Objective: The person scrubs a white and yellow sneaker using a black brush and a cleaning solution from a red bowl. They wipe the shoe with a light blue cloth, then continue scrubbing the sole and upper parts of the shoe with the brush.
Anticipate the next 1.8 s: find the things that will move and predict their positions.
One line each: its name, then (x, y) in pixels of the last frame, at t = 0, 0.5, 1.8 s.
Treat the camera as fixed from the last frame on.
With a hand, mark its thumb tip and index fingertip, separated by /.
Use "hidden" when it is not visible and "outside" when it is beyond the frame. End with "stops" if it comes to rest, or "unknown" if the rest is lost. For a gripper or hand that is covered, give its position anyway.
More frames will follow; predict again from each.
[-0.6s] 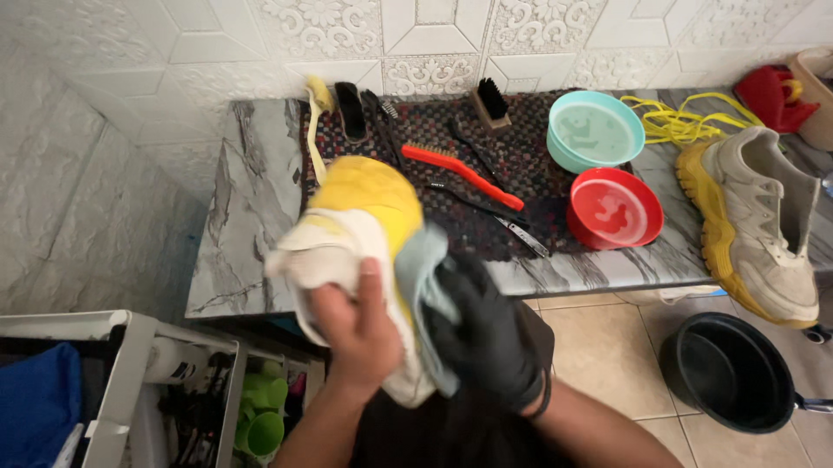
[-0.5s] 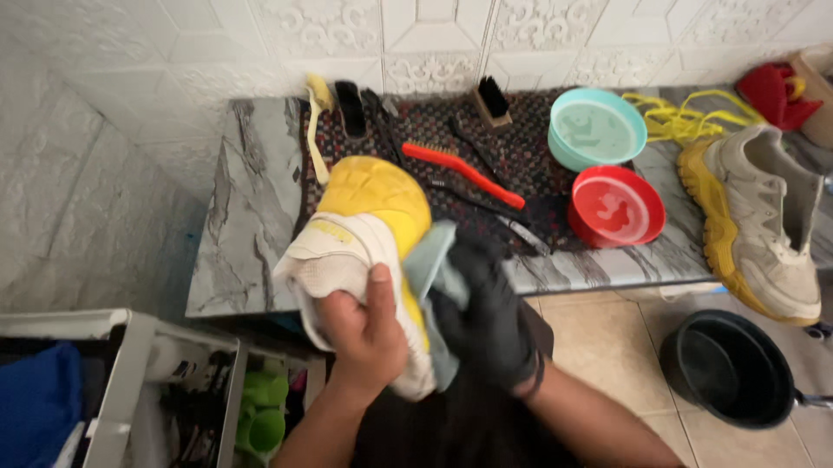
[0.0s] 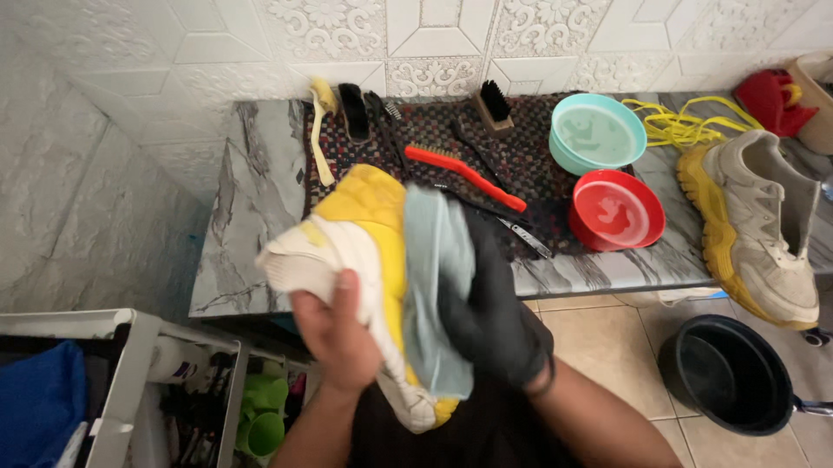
white and yellow sneaker: (367, 279) (384, 311) (385, 316)
light blue cloth: (435, 279) (429, 247) (445, 223)
left hand: (347, 285)/(324, 255) (351, 265)/(339, 232) (345, 277)/(359, 235)
right hand: (444, 281)/(463, 217) (428, 315)/(472, 232) (444, 281)/(449, 226)

